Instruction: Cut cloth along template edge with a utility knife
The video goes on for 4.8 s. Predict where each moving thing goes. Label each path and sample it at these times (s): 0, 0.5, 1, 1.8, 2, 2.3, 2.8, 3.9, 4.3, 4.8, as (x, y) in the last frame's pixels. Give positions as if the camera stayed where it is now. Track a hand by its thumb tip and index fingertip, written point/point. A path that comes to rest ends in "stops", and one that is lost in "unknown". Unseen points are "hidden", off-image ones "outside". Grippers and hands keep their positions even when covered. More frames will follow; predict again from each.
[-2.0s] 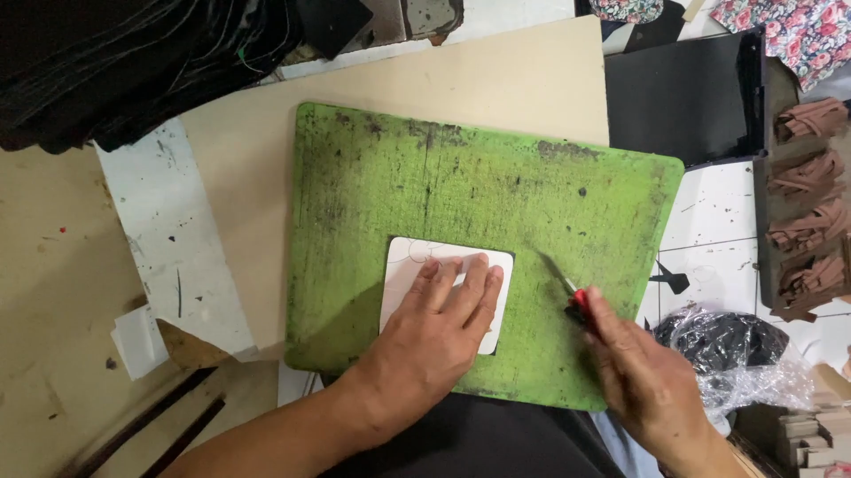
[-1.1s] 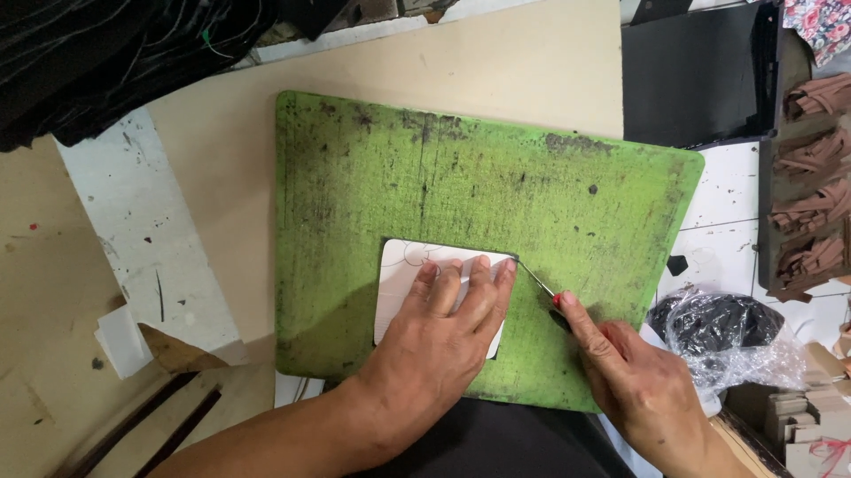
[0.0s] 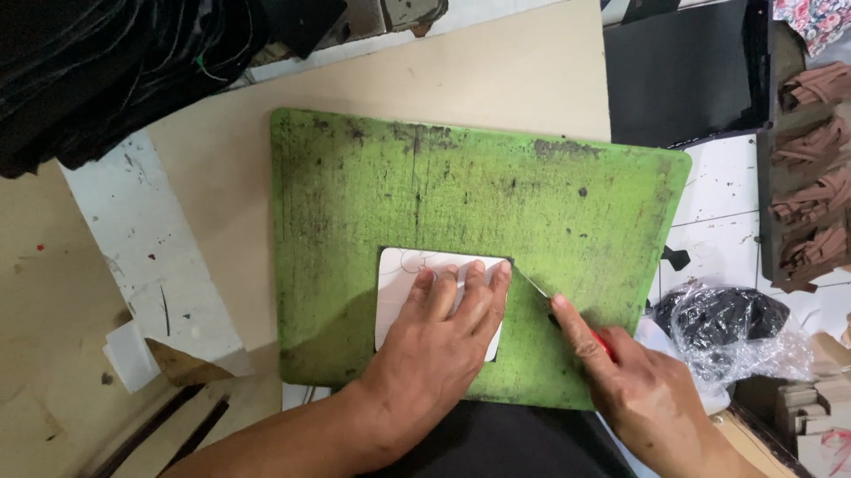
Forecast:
red utility knife: (558, 308) (538, 317) (527, 317) (528, 315) (576, 308) (559, 304) (557, 317) (564, 285) (560, 287) (567, 282)
right hand: (611, 361)/(563, 308) (546, 379)/(554, 321) (539, 379)/(539, 321) (540, 404)/(538, 320) (584, 377)/(594, 314) (579, 364)/(570, 306) (568, 374)/(570, 318) (667, 327)/(561, 276) (661, 316)/(559, 278) (660, 325)/(570, 273)

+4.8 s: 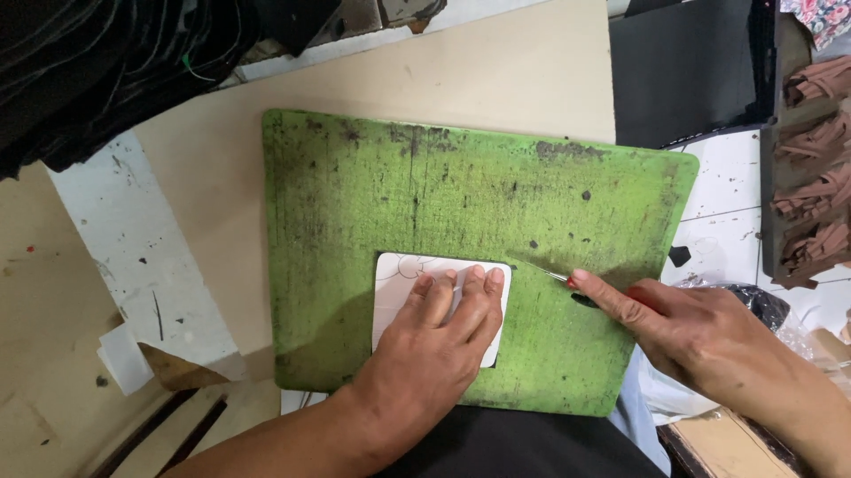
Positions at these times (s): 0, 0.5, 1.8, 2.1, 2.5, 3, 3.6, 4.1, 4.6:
green cutting board: (465, 260) (465, 260) (465, 260) (465, 260) (465, 260) (465, 260) (453, 255) (455, 283) (462, 253)
red utility knife: (574, 283) (568, 287) (578, 277) (583, 285) (560, 302) (554, 311) (673, 382) (687, 387) (789, 267)
white rounded square template: (440, 309) (441, 309) (436, 300) (433, 304) (434, 307) (430, 311) (409, 343) (429, 346) (453, 326)
left hand: (475, 324)/(496, 277) (478, 321)/(503, 274) (458, 311)/(494, 264) (457, 312)/(491, 266) (466, 316)/(494, 268) (472, 327)/(488, 273) (384, 284)/(392, 263) (331, 230)/(307, 155) (303, 270)/(261, 204)
right hand: (669, 328)/(579, 275) (656, 322)/(574, 281) (592, 336)/(593, 275) (593, 344)/(599, 284) (571, 359)/(571, 300) (563, 365)/(563, 303) (609, 390)/(635, 394) (616, 391)/(636, 386) (691, 270)/(719, 280)

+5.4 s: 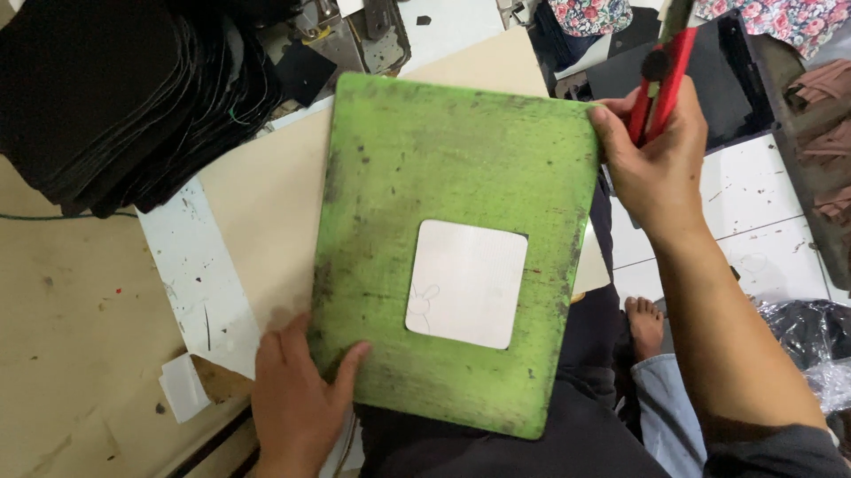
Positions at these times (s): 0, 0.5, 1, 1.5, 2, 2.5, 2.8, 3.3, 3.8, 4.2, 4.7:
red utility knife: (661, 69) (649, 208) (622, 288) (571, 287) (575, 284) (571, 289) (576, 290) (570, 286) (551, 287) stops
white rounded square template: (467, 284) (454, 285) (454, 285) (459, 281) (467, 277) (468, 278) (470, 278) (466, 283) (449, 284) stops
left hand: (364, 349)/(301, 315) (493, 326)/(495, 276) (494, 320)/(503, 266) (488, 312)/(483, 267) (498, 310)/(491, 266) (498, 311)/(491, 265) (501, 309)/(491, 263) (499, 307)/(481, 266) (468, 304)/(500, 252) stops
right hand: (599, 107)/(626, 104) (610, 239)/(608, 230) (605, 316)/(605, 296) (547, 319)/(540, 297) (550, 311)/(547, 294) (545, 314)/(542, 295) (553, 312)/(545, 295) (552, 318)/(537, 281) (566, 333)/(562, 285) (564, 332)/(556, 281) (580, 334)/(556, 282)

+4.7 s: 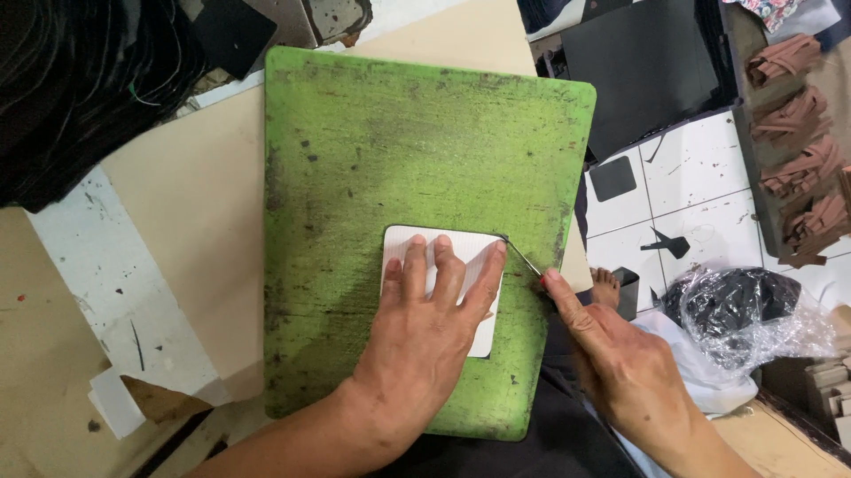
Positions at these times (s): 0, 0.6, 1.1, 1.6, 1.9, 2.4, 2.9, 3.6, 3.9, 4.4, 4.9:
red utility knife: (544, 280) (545, 281) (560, 290) (530, 298) (528, 297) (527, 296) (544, 304) (567, 274) stops
left hand: (462, 306)/(497, 249) (462, 308)/(498, 249) (462, 305)/(499, 251) (462, 307)/(502, 253) (460, 306)/(501, 254) (459, 304)/(499, 253) (487, 307)/(506, 257) (474, 313)/(513, 257) (473, 312)/(511, 258) (473, 311)/(505, 262) (473, 317)/(505, 264)
right hand: (575, 333)/(554, 283) (584, 343)/(550, 278) (566, 355)/(578, 288) (538, 367)/(544, 293) (536, 366)/(545, 296) (539, 368)/(539, 294) (560, 378)/(560, 301) (611, 316)/(572, 264) (613, 315)/(574, 265) (628, 310)/(572, 267) (659, 322)/(571, 269)

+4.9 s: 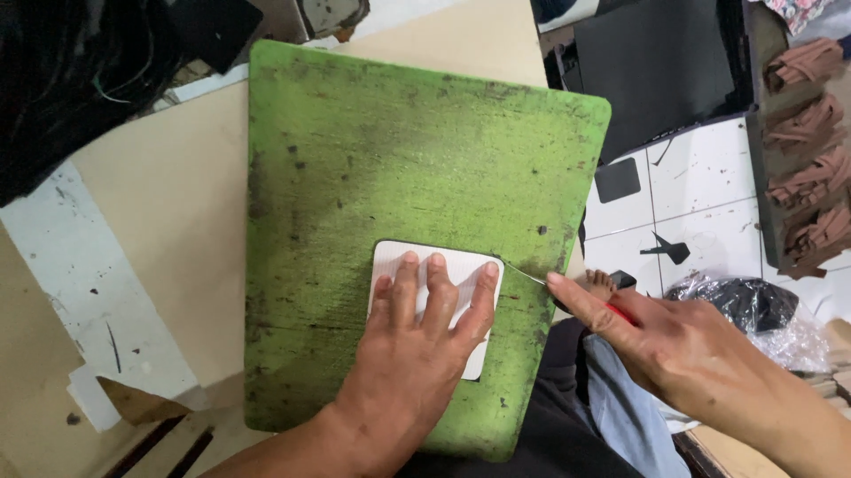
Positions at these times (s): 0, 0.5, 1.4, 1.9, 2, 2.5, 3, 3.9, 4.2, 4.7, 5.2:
red utility knife: (558, 288) (567, 290) (561, 291) (560, 293) (565, 291) (550, 297) (555, 292) (552, 288) (550, 290) (529, 317) (506, 300)
white rounded square template: (431, 309) (432, 310) (431, 313) (433, 307) (432, 309) (435, 306) (435, 307) (433, 306) (432, 304) (425, 298) (416, 292)
left hand: (452, 329)/(489, 276) (458, 327)/(492, 274) (458, 326)/(491, 278) (454, 329)/(490, 277) (451, 331)/(488, 277) (455, 324)/(491, 275) (458, 325)/(491, 276) (456, 327)/(490, 274) (453, 323)/(488, 272) (444, 316)/(483, 265) (433, 310)/(480, 257)
right hand: (647, 341)/(559, 283) (642, 338)/(573, 283) (646, 336)/(563, 286) (650, 344)/(563, 288) (644, 348)/(576, 290) (579, 351)/(562, 291) (603, 340)/(569, 280) (601, 338)/(567, 278) (604, 344)/(556, 280) (528, 375)/(547, 307) (503, 364)/(527, 295)

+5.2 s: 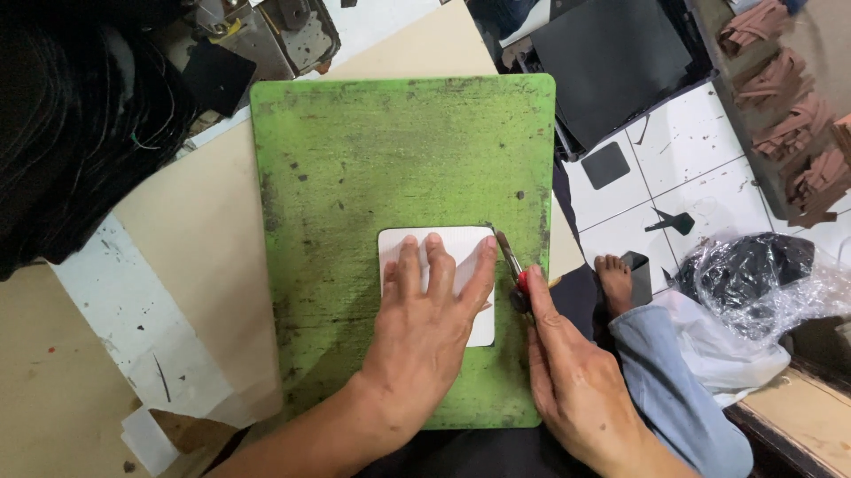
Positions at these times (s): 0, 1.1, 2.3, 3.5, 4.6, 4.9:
green cutting board: (407, 247) (407, 247) (408, 261) (429, 261) (425, 316) (429, 342)
red utility knife: (521, 281) (521, 277) (584, 343) (676, 236) (716, 149) (685, 144)
white rounded square template: (437, 288) (431, 283) (436, 282) (450, 256) (438, 302) (443, 322)
left hand: (456, 305)/(489, 245) (476, 294)/(477, 240) (401, 214)/(395, 177) (285, 212)/(232, 147) (295, 376)/(228, 346) (324, 418)/(260, 404)
right hand: (532, 343)/(540, 271) (527, 337)/(535, 267) (532, 366)/(558, 355) (612, 264)/(638, 249) (629, 185)/(671, 181) (608, 190)/(654, 169)

